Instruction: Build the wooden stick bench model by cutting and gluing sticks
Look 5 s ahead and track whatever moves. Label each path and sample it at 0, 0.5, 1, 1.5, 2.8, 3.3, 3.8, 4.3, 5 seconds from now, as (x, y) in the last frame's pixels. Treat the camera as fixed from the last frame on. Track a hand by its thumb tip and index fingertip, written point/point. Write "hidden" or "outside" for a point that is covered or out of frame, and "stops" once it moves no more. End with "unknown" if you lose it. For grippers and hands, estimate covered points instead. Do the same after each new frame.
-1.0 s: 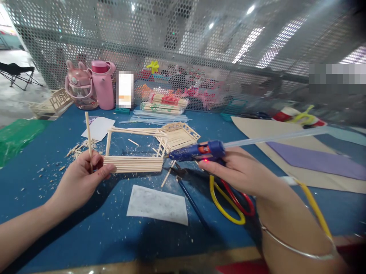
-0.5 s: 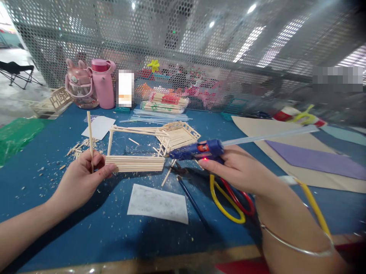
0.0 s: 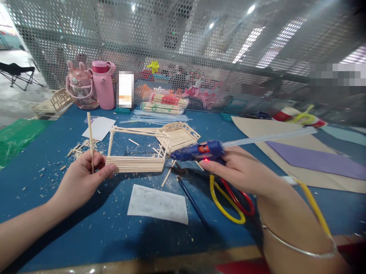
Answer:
blue hot glue gun: hidden (202, 141) (161, 150) (159, 150) (194, 127) (191, 130) stops
long wooden stick: (91, 141) (91, 142) (89, 141) (89, 141) (94, 147) (102, 134) (136, 138) (135, 151) (138, 153)
left hand: (116, 167)/(94, 168) (114, 166)/(95, 168) (114, 165)/(93, 166) (113, 165)/(93, 167) (115, 162)/(101, 163) (93, 141)/(99, 152) (105, 136)/(111, 128) (107, 146)/(109, 145) (120, 153)/(124, 144)

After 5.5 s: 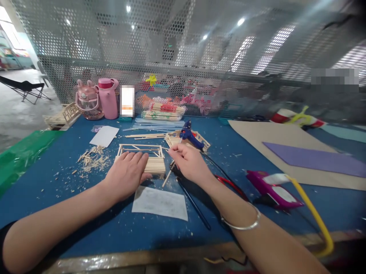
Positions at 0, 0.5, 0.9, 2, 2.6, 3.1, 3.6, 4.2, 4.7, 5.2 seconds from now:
wooden stick bench model: (143, 161) (140, 162) (138, 161) (146, 151) (141, 149) (142, 151) (143, 153) (138, 157) (137, 157) (135, 158)
left hand: (151, 173)/(149, 157) (127, 151)/(127, 138) (126, 170)/(123, 172) (125, 165)/(123, 165) (112, 150)/(115, 156) (112, 151)/(115, 154) (122, 157)/(120, 157) (118, 153)/(115, 153) (138, 156)/(146, 152) (148, 162)/(153, 156)
right hand: (170, 150)/(169, 154) (171, 149)/(179, 158) (159, 178)/(161, 169) (167, 147)/(171, 161) (160, 158)/(165, 161) (164, 158)/(169, 162) (163, 153)/(169, 163) (157, 161)/(165, 166) (155, 165)/(162, 172) (154, 167)/(161, 173)

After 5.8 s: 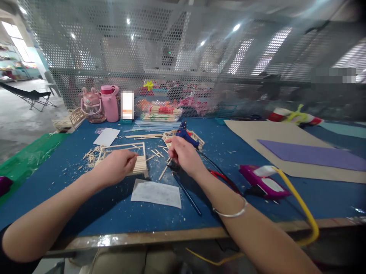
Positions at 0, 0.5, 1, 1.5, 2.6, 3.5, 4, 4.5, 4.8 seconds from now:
wooden stick bench model: (124, 160) (126, 164) (125, 164) (130, 161) (129, 158) (128, 160) (129, 159) (135, 157) (135, 155)
left hand: (137, 157)/(139, 163) (141, 160)/(144, 164) (144, 172)/(144, 159) (147, 168)/(147, 154) (115, 150)/(111, 158) (114, 151)/(113, 157) (114, 151)/(111, 156) (135, 167)/(132, 143) (145, 171)/(145, 151)
right hand: (170, 138)/(165, 146) (175, 143)/(175, 148) (155, 138)/(148, 133) (157, 136)/(156, 139) (147, 148)/(145, 141) (133, 158)/(136, 165) (146, 171)/(150, 164) (148, 168)/(151, 167) (149, 164)/(151, 163)

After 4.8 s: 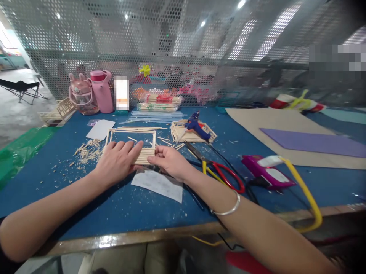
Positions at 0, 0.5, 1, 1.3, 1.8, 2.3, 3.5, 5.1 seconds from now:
wooden stick bench model: (131, 149) (130, 150) (130, 150) (129, 150) (129, 150) (130, 149) (131, 148) (127, 156)
left hand: (142, 166)/(142, 144) (141, 166)/(137, 152) (108, 141)/(109, 131) (111, 143)/(112, 149) (113, 145)/(113, 150) (112, 146)/(114, 149) (108, 145)/(114, 146) unknown
right hand: (146, 158)/(149, 157) (151, 146)/(157, 158) (148, 148)/(156, 159) (148, 147)/(156, 157) (167, 133)/(174, 151) (154, 145)/(156, 152) (154, 144)/(157, 146) (166, 111)/(169, 125)

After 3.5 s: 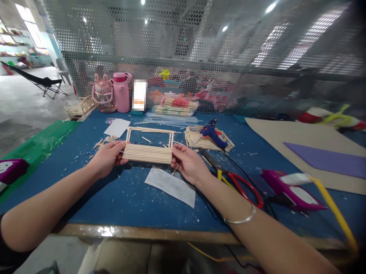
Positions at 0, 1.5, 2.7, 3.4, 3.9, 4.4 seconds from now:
wooden stick bench model: (149, 148) (145, 155) stops
long wooden stick: hidden (150, 128) (153, 126) (163, 101) (188, 117) (180, 130)
right hand: (170, 147)/(172, 149) (185, 115)/(186, 129) (164, 126)/(168, 126) (170, 119)/(166, 113) (170, 126)/(173, 127) (201, 126)/(191, 121)

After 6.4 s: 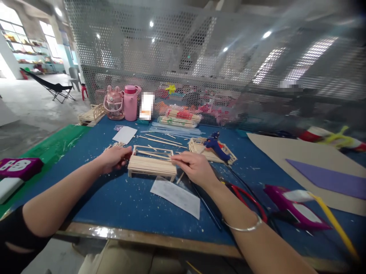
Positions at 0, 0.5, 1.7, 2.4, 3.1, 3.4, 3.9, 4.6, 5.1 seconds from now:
wooden stick bench model: (153, 163) (153, 163) (153, 163) (153, 162) (155, 157) (155, 157) (157, 158) (154, 158) (154, 155)
left hand: (136, 147)/(134, 156) (134, 147)/(136, 154) (137, 153)/(136, 156) (140, 153)/(138, 155) (138, 152)/(137, 150) (135, 148)/(136, 150) (163, 158)/(165, 156) (175, 161)/(174, 162) (173, 155)/(170, 159)
right hand: (174, 160)/(170, 161) (177, 156)/(168, 157) (178, 161)/(172, 163) (175, 162)/(175, 161) (176, 161)/(183, 158) (177, 161)/(184, 158) (178, 163)/(185, 159) (197, 150)/(203, 153) (197, 195)/(200, 192)

